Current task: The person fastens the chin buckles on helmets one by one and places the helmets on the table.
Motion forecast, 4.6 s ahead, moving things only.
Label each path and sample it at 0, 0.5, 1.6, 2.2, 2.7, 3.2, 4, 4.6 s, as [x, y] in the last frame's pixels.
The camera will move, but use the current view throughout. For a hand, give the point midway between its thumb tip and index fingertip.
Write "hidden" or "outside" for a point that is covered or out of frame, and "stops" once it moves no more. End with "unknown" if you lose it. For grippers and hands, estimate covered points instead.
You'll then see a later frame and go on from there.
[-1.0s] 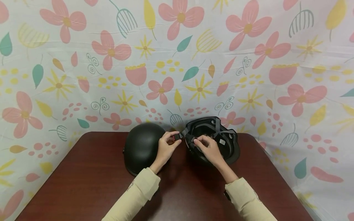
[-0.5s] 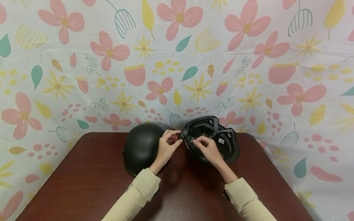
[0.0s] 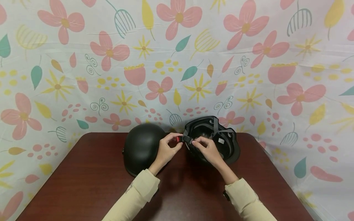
left hand: [188, 139] [188, 144] [190, 148] [192, 149] [191, 148] [191, 148] [194, 147] [204, 154]
right hand: [199, 144] [198, 147] [198, 149] [194, 150] [194, 150] [194, 149] [206, 141] [210, 139]

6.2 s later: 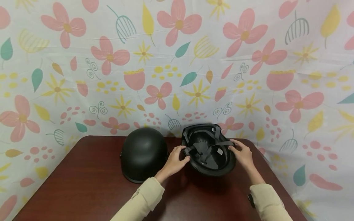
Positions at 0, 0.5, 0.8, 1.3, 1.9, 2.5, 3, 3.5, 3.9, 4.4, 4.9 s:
black helmet with chin strap: [209, 149] [199, 147] [193, 147] [193, 146] [194, 147] [192, 148] [193, 148] [194, 150] stops
left hand: [194, 151] [186, 143] [183, 140] [183, 142] [185, 146] [186, 147] [188, 147] [191, 148] [192, 150] [194, 152] [194, 154]
right hand: [236, 142] [226, 147] [220, 149] [219, 152] [217, 156] [215, 158] [217, 147] [198, 139] [192, 139] [195, 142] [195, 142]

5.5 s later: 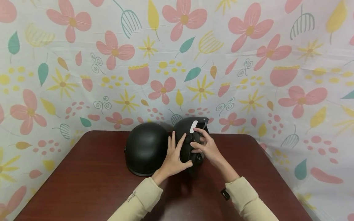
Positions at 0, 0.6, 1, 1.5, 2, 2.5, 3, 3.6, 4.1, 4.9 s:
black helmet with chin strap: [190, 145] [189, 144] [188, 145] [188, 147] [188, 146] [192, 146] [195, 146] [197, 147] [206, 152] [199, 151]
left hand: [195, 147] [196, 143] [199, 141] [195, 134] [196, 131] [199, 131] [198, 131] [196, 133] [202, 136] [197, 135]
right hand: [198, 135] [202, 132] [207, 131] [209, 132] [210, 131] [214, 132] [220, 133] [216, 135] [216, 134] [211, 133]

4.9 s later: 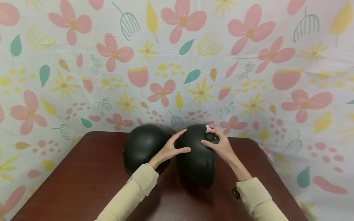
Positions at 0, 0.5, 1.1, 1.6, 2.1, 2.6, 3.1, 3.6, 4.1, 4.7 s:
black helmet with chin strap: [197, 155] [190, 152] [189, 150] [191, 150] [194, 151] [196, 152] [197, 153] [199, 156] [199, 157] [198, 162]
left hand: [195, 139] [189, 136] [190, 134] [192, 135] [195, 135] [197, 136] [193, 139] [191, 142] [190, 145] [194, 149]
right hand: [210, 137] [205, 135] [209, 136] [212, 136] [213, 134] [206, 131] [209, 134] [215, 137] [216, 140] [216, 147]

